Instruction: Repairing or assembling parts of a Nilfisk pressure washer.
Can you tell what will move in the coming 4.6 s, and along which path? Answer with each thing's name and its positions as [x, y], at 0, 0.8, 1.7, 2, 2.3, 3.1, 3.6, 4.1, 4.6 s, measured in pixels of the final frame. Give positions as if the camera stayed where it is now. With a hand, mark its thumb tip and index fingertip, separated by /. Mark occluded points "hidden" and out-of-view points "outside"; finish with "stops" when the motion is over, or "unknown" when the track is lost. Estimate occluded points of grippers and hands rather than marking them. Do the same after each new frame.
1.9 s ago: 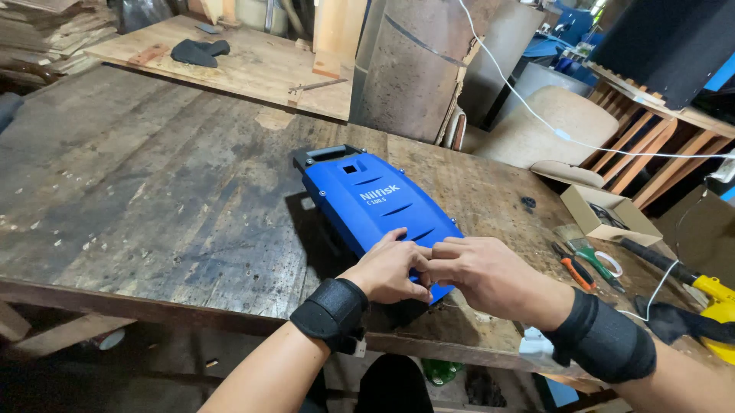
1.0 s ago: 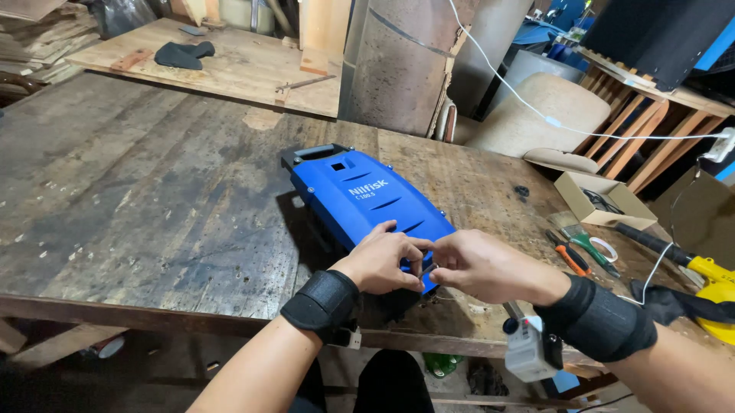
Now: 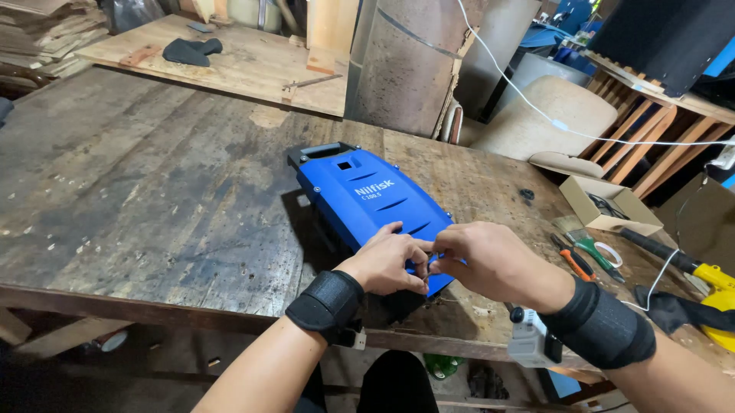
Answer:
small metal hex key: [430, 265] [419, 271] [430, 267] [432, 267] [426, 268] [421, 261] [415, 270] [429, 271] [433, 282]
right hand: [436, 270]/[443, 258] [424, 282]/[425, 264] [438, 274]/[442, 264] [449, 275]/[441, 263] [444, 263]/[418, 255] [424, 266]/[424, 257] [418, 276]/[431, 263] [435, 278]/[435, 268] [434, 278]/[429, 265]

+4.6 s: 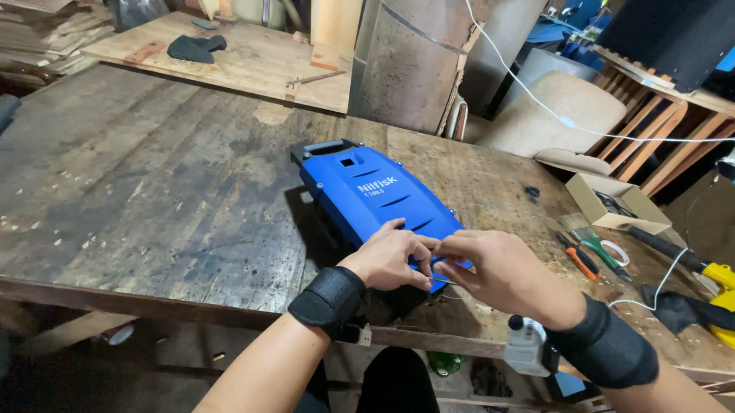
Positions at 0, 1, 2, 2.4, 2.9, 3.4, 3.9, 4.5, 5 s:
small metal hex key: [441, 280] [444, 271] [432, 266] [436, 270] [432, 262] [427, 265] [432, 266] stops
left hand: [427, 290]/[420, 283] [416, 303]/[427, 282] [417, 302]/[421, 288] [425, 291]/[425, 285] stops
right hand: [442, 276]/[438, 262] [459, 272]/[456, 262] [438, 267]/[435, 262] [445, 275]/[438, 266] [439, 259]/[455, 261] [434, 281]/[428, 274] [432, 269]/[445, 266] [448, 268]/[438, 258] [438, 257]/[449, 254]

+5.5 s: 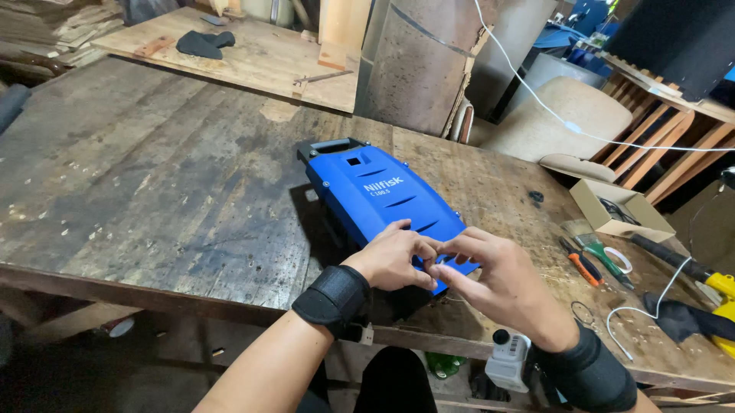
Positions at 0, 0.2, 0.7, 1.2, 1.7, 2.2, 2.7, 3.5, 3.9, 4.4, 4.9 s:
right hand: [440, 274]/[438, 257] [445, 268]/[439, 256] [451, 261]/[439, 247] [447, 264]/[435, 243] [439, 263]/[438, 259] [456, 263]/[442, 249] [450, 264]/[449, 253] [447, 268]/[440, 255] [464, 263]/[447, 247] [453, 259]/[445, 246] [453, 268]/[440, 247]

